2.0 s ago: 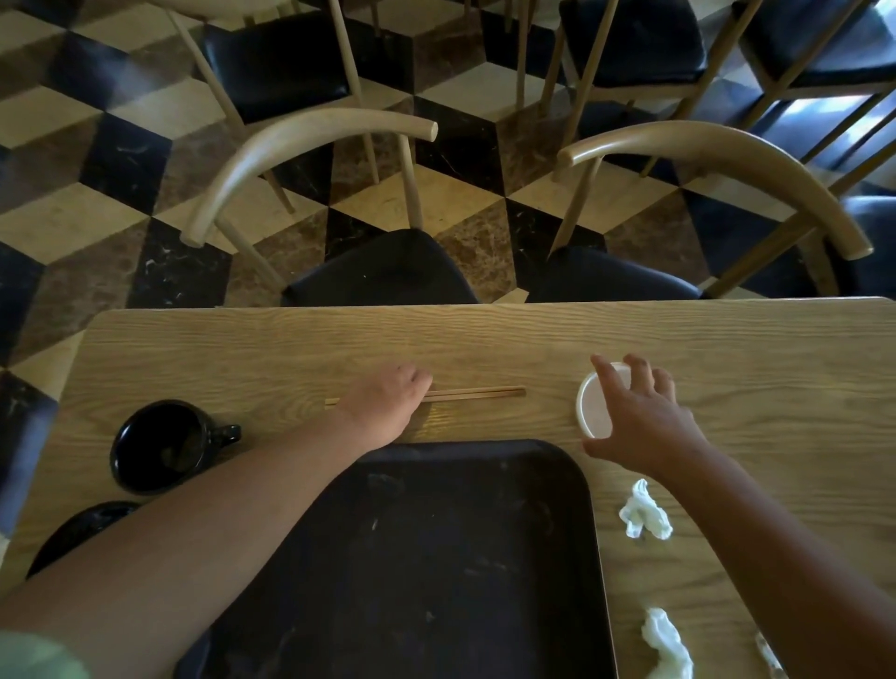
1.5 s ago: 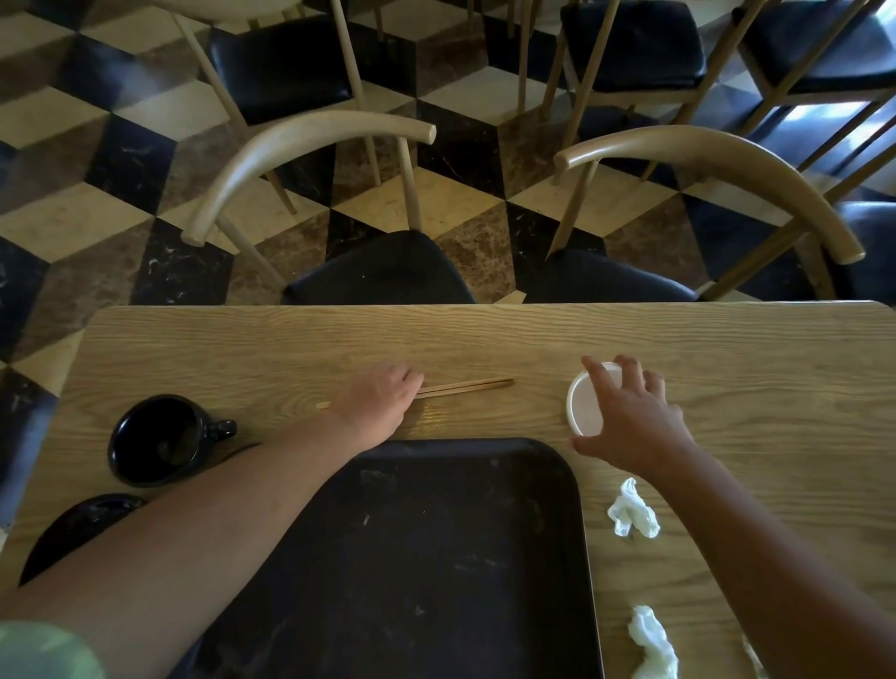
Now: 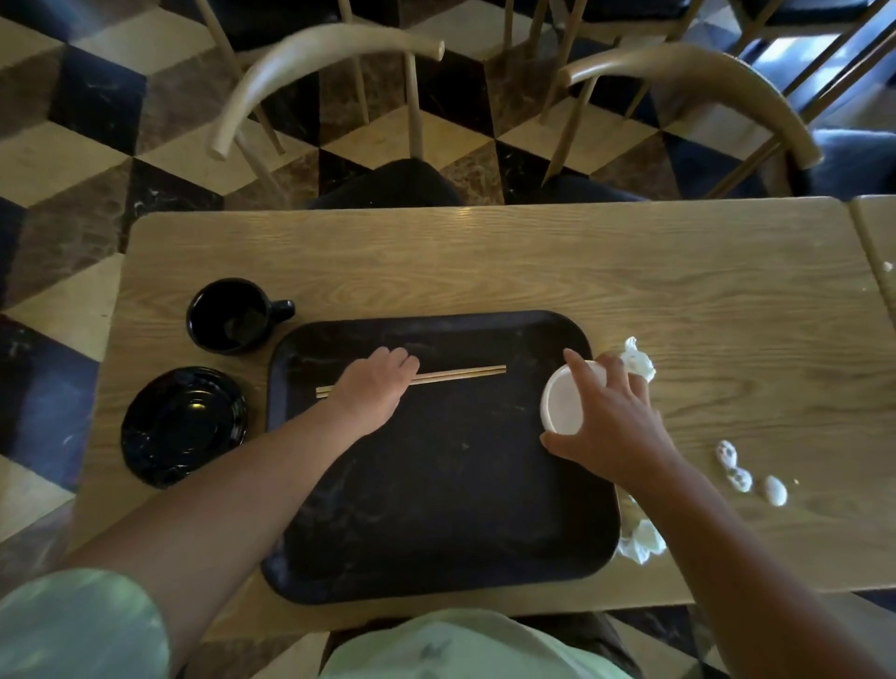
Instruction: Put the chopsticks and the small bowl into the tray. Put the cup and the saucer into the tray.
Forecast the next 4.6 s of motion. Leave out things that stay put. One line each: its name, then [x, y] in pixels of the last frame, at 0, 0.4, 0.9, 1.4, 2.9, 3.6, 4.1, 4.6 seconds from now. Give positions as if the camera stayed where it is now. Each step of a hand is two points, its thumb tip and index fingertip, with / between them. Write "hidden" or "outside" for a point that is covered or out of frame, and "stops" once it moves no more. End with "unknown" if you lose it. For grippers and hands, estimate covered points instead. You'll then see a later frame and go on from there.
wooden chopsticks: [414, 379] [415, 380] [414, 344] [411, 337] [403, 336] stops
small white bowl: [571, 402] [556, 416] [557, 418] [550, 409] [545, 340] [542, 337] [570, 341] [570, 341]
left hand: [392, 389]/[410, 368] [403, 389]/[410, 367] [388, 356]/[403, 342] [385, 349]/[397, 337] [433, 429]/[420, 391] [434, 420]/[422, 379] [383, 412]/[382, 387] [136, 424]/[145, 411]
right hand: [540, 440]/[571, 346] [525, 455]/[556, 360] [525, 457]/[554, 361] [518, 446]/[544, 352] [524, 378]/[540, 296] [525, 382]/[540, 293] [474, 342]/[482, 320] [313, 332]/[316, 318]

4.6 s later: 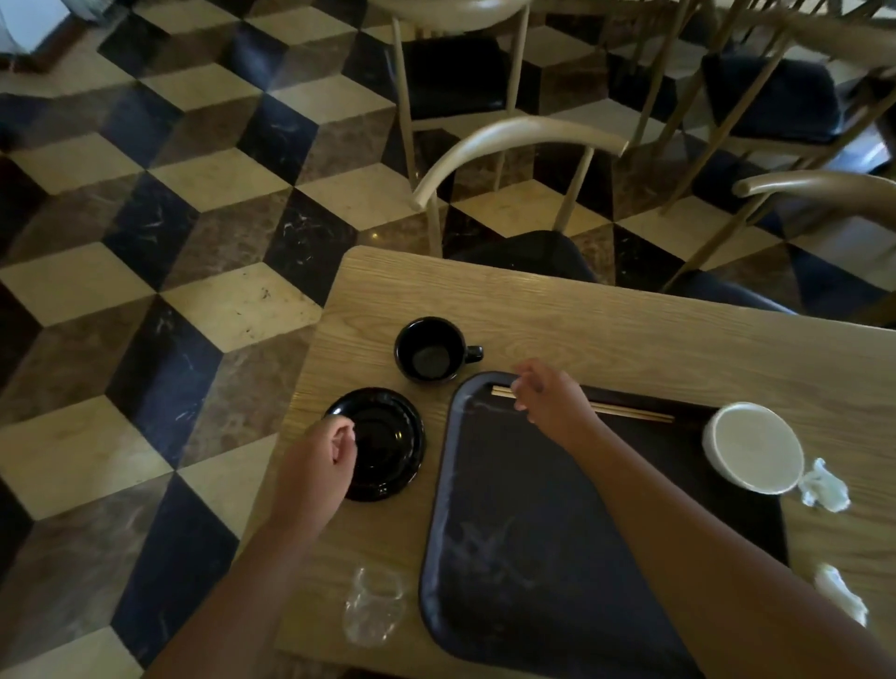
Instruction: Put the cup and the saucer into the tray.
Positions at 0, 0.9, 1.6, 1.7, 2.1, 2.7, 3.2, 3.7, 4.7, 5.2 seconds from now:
black cup: [430, 350] [430, 351] [454, 346] [469, 355] [522, 414] [532, 453] [524, 454] [518, 446] [513, 447] [511, 448]
black saucer: [374, 442] [376, 448] [394, 436] [410, 441] [485, 478] [507, 497] [509, 504] [507, 498] stops
left hand: [349, 432]/[353, 422] [328, 449]/[323, 445] [347, 453]/[347, 446] [364, 456]/[361, 448] [445, 481]/[443, 480] [472, 474]/[473, 475] [472, 481]/[477, 474] [470, 475]/[473, 463] [462, 473]/[472, 476] [462, 473]/[470, 479]
right hand: [514, 383]/[511, 370] [477, 360]/[473, 369] [505, 362]/[500, 375] [521, 372]/[518, 388] [571, 433]/[570, 451] [581, 472]/[577, 486] [572, 469]/[565, 481] [565, 464]/[562, 475] stops

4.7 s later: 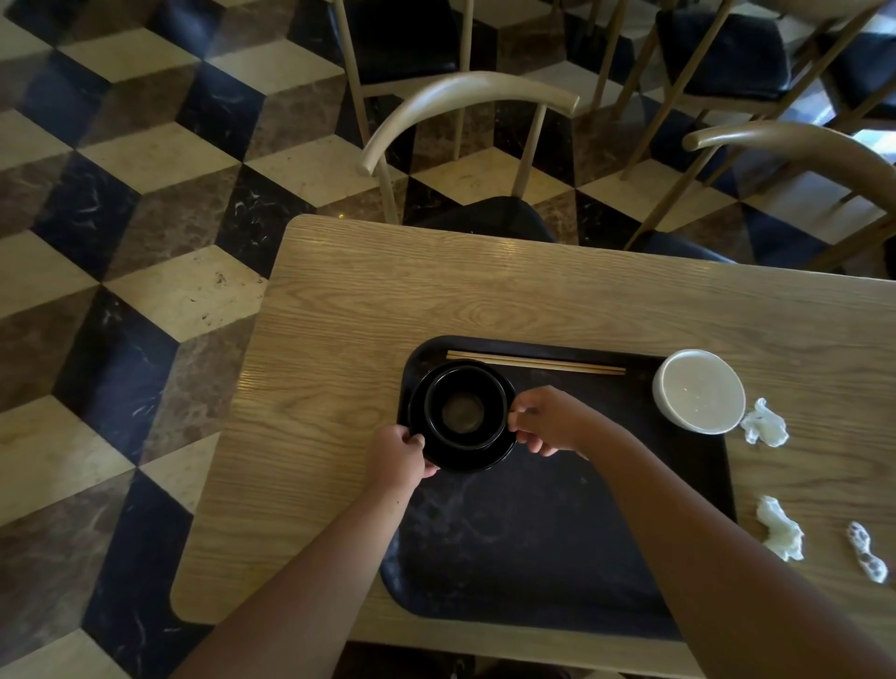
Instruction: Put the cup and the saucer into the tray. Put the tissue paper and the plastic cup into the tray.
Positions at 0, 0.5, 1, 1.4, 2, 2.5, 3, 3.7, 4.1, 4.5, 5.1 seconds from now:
clear plastic cup: [338, 577] [338, 577] [338, 577] [338, 577] [338, 577] [338, 577] [338, 577] [355, 556] [342, 553] [385, 533] [417, 521]
crumpled white tissue: [780, 529] [780, 529] [780, 529] [780, 529] [780, 529] [780, 529] [780, 529] [780, 529] [780, 529] [758, 521] [746, 433]
left hand: [419, 438]/[428, 440] [419, 439]/[427, 444] [419, 441]/[418, 437] [447, 492]/[442, 487] [656, 567]/[642, 549] [578, 628]/[559, 586] [375, 601]/[349, 536] [364, 596]/[338, 552] [361, 573]/[321, 542] [414, 545]/[359, 494] [442, 533]/[394, 485]
right hand: [516, 421]/[513, 434] [514, 416]/[513, 427] [516, 416]/[510, 406] [592, 472]/[585, 456] [827, 601]/[823, 606] [830, 647]/[820, 617] [744, 660]/[760, 597] [760, 615]/[765, 599] [797, 568]/[809, 537] [758, 547]/[757, 511] [768, 468]/[752, 408]

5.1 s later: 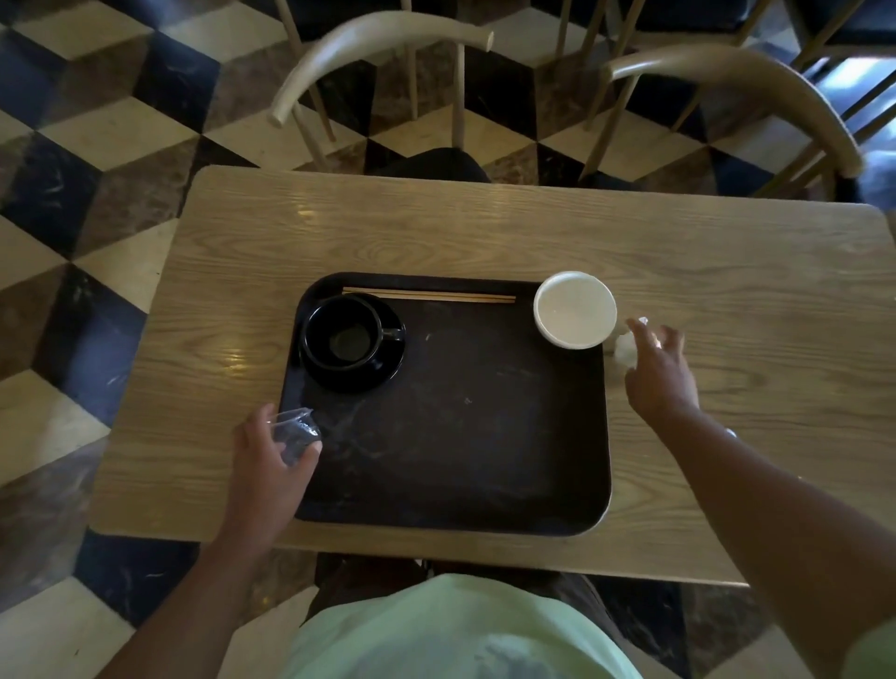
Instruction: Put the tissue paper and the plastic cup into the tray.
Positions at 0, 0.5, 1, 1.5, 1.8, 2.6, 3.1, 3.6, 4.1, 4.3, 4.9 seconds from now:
clear plastic cup: [294, 435] [314, 436] [327, 438] [328, 442] [326, 446] stops
crumpled white tissue: [644, 336] [648, 349] [576, 385] [567, 390] stops
crumpled white tissue: [626, 351] [623, 368] [556, 409] [565, 441] [560, 438] [560, 438] [549, 427] [557, 427] [750, 366] [740, 370] [741, 465]
crumpled white tissue: hidden hidden hidden [564, 467] [564, 484] [562, 501] stops
left hand: [317, 445]/[272, 404] [338, 449]/[298, 402] [341, 455]/[309, 414] [348, 467]/[302, 410] [340, 474]/[297, 412] [359, 446]/[343, 406] [509, 461]/[485, 408] [534, 428]/[514, 387] [528, 423]/[512, 384] stops
right hand: [641, 381]/[628, 326] [629, 392]/[627, 353] [572, 442]/[561, 385] [568, 487]/[581, 440] [564, 503]/[575, 484] [581, 471]/[584, 462] [561, 459]/[550, 425] [575, 442]/[569, 432] [772, 375]/[758, 359] [764, 386]/[750, 372] [761, 465]/[744, 455]

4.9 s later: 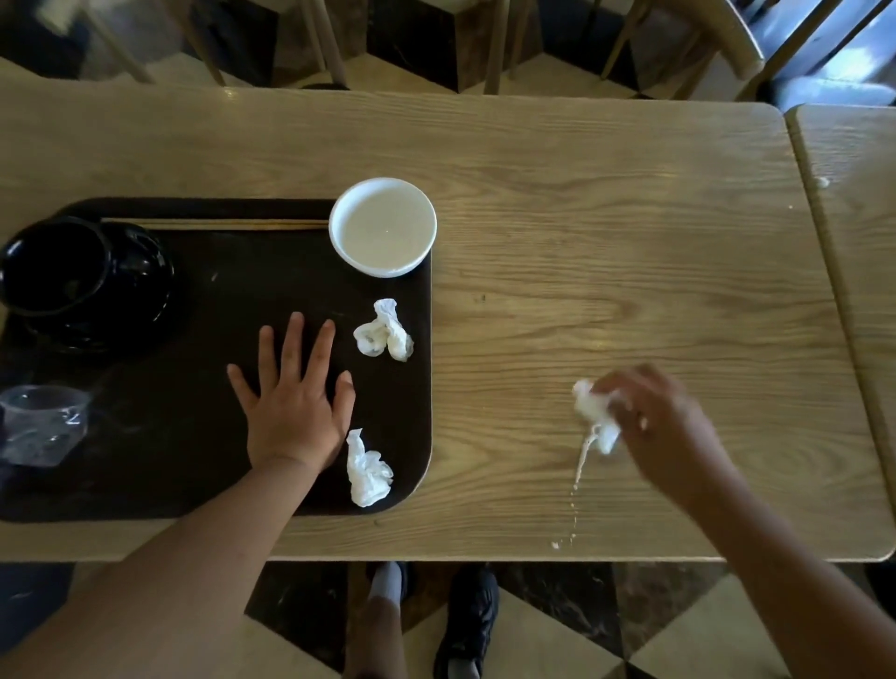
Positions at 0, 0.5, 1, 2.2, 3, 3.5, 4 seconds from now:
crumpled white tissue: [598, 412] [563, 581] [648, 364] [601, 610] [648, 508] [586, 540] [393, 403]
right hand: [620, 409]/[598, 398] [586, 589]/[566, 584] [676, 358]/[654, 351] [603, 585]/[607, 607] [666, 492]/[643, 494] [612, 540]/[588, 535] [420, 401]/[397, 381]

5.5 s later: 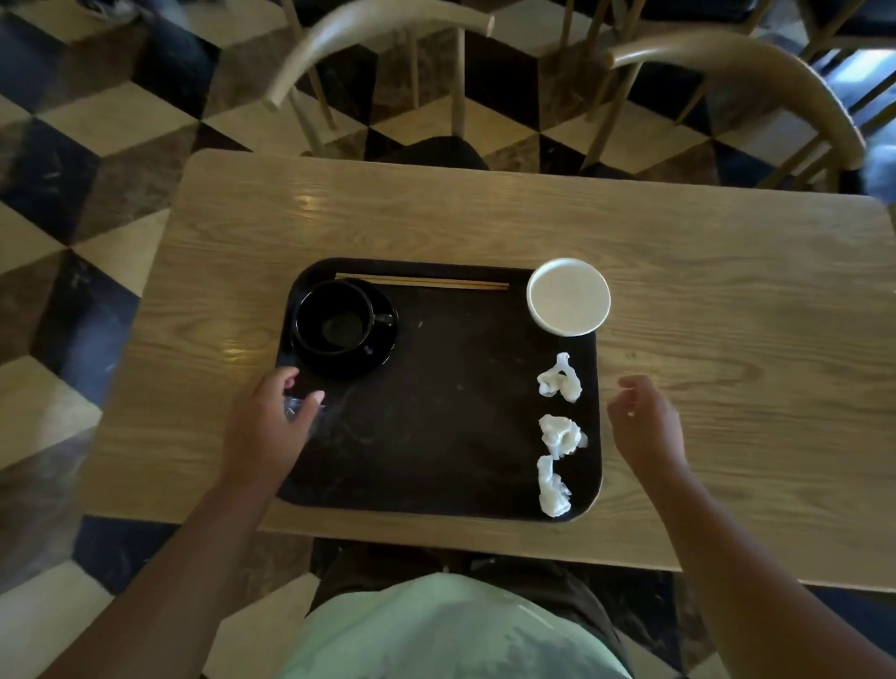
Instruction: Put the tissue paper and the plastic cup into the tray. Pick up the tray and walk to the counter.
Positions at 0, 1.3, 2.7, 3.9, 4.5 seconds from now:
dark rectangular tray: [441, 388] [439, 384] [321, 504] outside outside
left hand: [319, 395]/[296, 374] [288, 361]/[278, 376] [39, 597]/[50, 640] outside outside
right hand: [619, 401]/[618, 388] [589, 377]/[600, 403] [509, 331]/[539, 353] outside outside

